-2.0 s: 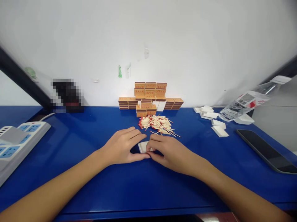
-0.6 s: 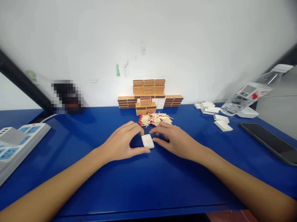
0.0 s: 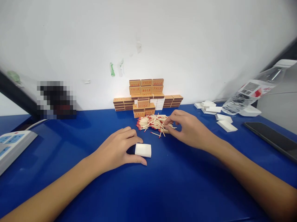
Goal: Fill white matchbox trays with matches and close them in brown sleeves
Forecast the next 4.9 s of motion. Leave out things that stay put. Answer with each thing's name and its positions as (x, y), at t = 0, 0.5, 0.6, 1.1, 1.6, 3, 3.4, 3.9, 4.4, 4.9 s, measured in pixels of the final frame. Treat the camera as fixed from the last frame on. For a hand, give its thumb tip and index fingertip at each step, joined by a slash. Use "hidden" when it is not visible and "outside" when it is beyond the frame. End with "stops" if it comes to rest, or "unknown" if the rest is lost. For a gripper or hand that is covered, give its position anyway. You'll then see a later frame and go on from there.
white matchbox tray: (143, 150) (145, 150) (145, 148) (146, 148) (146, 146) (148, 138) (148, 137) (149, 139) (149, 140) (142, 132)
small bunch of red-tipped matches: hidden hidden hidden (163, 133) (163, 133) (148, 138) (148, 137) (150, 140) (150, 141) hidden
left hand: (147, 163)/(144, 145) (141, 155)/(140, 148) (142, 154)/(140, 148) (143, 154)/(142, 147) (143, 152)/(141, 145) (145, 144)/(144, 134) (145, 144)/(144, 134) (146, 146)/(145, 135) (147, 146)/(146, 135) (139, 137)/(138, 129)
right hand: (167, 127)/(166, 127) (164, 133)/(168, 134) (164, 133)/(167, 134) (164, 133)/(169, 137) (165, 133)/(172, 137) (163, 131)/(165, 134) (157, 140)/(160, 141) (158, 139)/(158, 142) (157, 140)/(152, 139) (158, 149)/(161, 150)

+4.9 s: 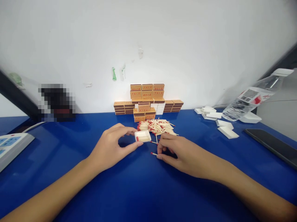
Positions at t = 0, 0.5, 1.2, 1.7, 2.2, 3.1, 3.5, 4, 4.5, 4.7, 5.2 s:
white matchbox tray: (143, 136) (150, 148) (145, 145) (142, 143) (148, 148) (149, 149) (150, 151) (152, 152) (151, 151) (152, 153) (150, 148)
single red-tipped match: (156, 155) (150, 144) hidden hidden hidden hidden hidden hidden hidden hidden hidden
single red-tipped match: (154, 142) (154, 142) (154, 142) (154, 140) (148, 147) hidden hidden hidden hidden hidden hidden
single red-tipped match: hidden hidden hidden hidden hidden hidden (176, 139) (152, 150) hidden hidden hidden
left hand: (140, 142)/(138, 133) (147, 153)/(147, 143) (143, 149)/(141, 141) (140, 147)/(139, 140) (145, 154)/(143, 145) (146, 157)/(145, 148) (147, 157)/(145, 148) (149, 160)/(147, 150) (149, 159)/(148, 149) (149, 160)/(148, 149) (147, 155)/(146, 146)
right hand: (159, 154)/(162, 156) (159, 142)/(157, 146) (160, 135)/(160, 139) (158, 137)/(158, 140) (153, 145)/(151, 146) (158, 143)/(159, 146) (178, 138)/(181, 140) (157, 149)/(158, 152) (160, 152)/(158, 154) (157, 152)/(156, 155) (175, 134)/(175, 130)

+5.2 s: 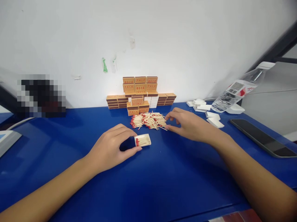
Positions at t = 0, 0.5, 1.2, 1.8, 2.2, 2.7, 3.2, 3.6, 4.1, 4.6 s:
white matchbox tray: (142, 141) (143, 143) (145, 144) (146, 147) (145, 146) (145, 147) (145, 147) (146, 147) (145, 147) (146, 152)
small bunch of red-tipped matches: hidden (162, 127) (157, 131) (146, 146) hidden hidden hidden hidden hidden hidden
left hand: (139, 147)/(138, 139) (141, 149)/(139, 141) (142, 151)/(140, 143) (144, 154)/(142, 144) (143, 153)/(141, 143) (144, 154)/(142, 144) (143, 154)/(141, 144) (144, 155)/(142, 145) (143, 154)/(141, 145) (143, 158)/(141, 151)
right hand: (166, 126)/(166, 123) (164, 127)/(169, 130) (162, 131)/(166, 134) (152, 144)/(151, 146) (154, 144)/(158, 143) (152, 144)/(154, 147) (152, 146)/(151, 149) (153, 144)/(152, 147) (150, 144)/(150, 147) (149, 129)/(143, 132)

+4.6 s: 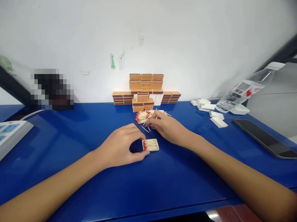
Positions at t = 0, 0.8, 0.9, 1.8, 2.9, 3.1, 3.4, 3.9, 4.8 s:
white matchbox tray: (150, 145) (150, 145) (151, 145) (147, 138) (148, 139) (148, 140) (149, 141) stops
small bunch of red-tipped matches: hidden hidden hidden hidden (159, 129) (160, 129) (149, 140) hidden hidden
left hand: (148, 151)/(146, 144) (148, 151)/(146, 144) (149, 151)/(146, 144) (144, 143)/(142, 137) (145, 145)/(143, 137) (145, 145)/(143, 138) (146, 147)/(143, 139) (146, 146)/(144, 139) (148, 148)/(148, 140)
right hand: (154, 124)/(148, 127) (145, 127)/(148, 128) (144, 129)/(147, 128) (154, 128)/(156, 132) (161, 128)/(165, 130) (161, 128)/(165, 131) (153, 138)/(153, 141) (156, 139)/(158, 142) (156, 135)/(153, 136)

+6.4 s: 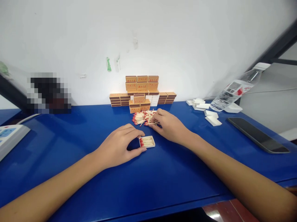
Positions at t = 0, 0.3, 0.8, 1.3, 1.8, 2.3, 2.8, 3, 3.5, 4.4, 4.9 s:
small bunch of red-tipped matches: (150, 124) (153, 124) (146, 134) hidden hidden hidden hidden hidden hidden hidden hidden
left hand: (145, 148)/(146, 138) (144, 146)/(145, 134) (144, 145)/(145, 128) (144, 146)/(142, 141) (144, 146)/(141, 140) (145, 146)/(143, 141) (145, 146)/(142, 141) (145, 146)/(143, 142) (144, 145)/(143, 139) (144, 144)/(145, 133) (144, 145)/(144, 138)
right hand: (151, 124)/(154, 125) (154, 124)/(158, 126) (150, 133)/(151, 134) (151, 137)/(150, 138) (150, 137)/(151, 138) (152, 136)/(157, 139) (148, 139)/(150, 141) (149, 138)/(150, 141) (154, 133)/(157, 135) (158, 127)/(159, 132) (150, 139)/(151, 141)

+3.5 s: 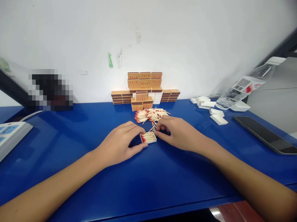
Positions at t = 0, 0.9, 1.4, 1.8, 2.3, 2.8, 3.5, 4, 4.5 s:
left hand: (146, 144)/(146, 137) (146, 143)/(148, 132) (146, 144)/(146, 136) (146, 144)/(144, 143) (145, 143)/(144, 136) (146, 144)/(144, 142) (146, 144)/(146, 140) (146, 144)/(145, 139) (145, 144)/(146, 137)
right hand: (157, 132)/(160, 133) (160, 125)/(162, 130) (152, 137)/(153, 140) (158, 128)/(158, 131) (153, 134)/(152, 136) (154, 136)/(153, 137) (159, 128)/(162, 130) (155, 132)/(156, 137) (154, 134)/(153, 137)

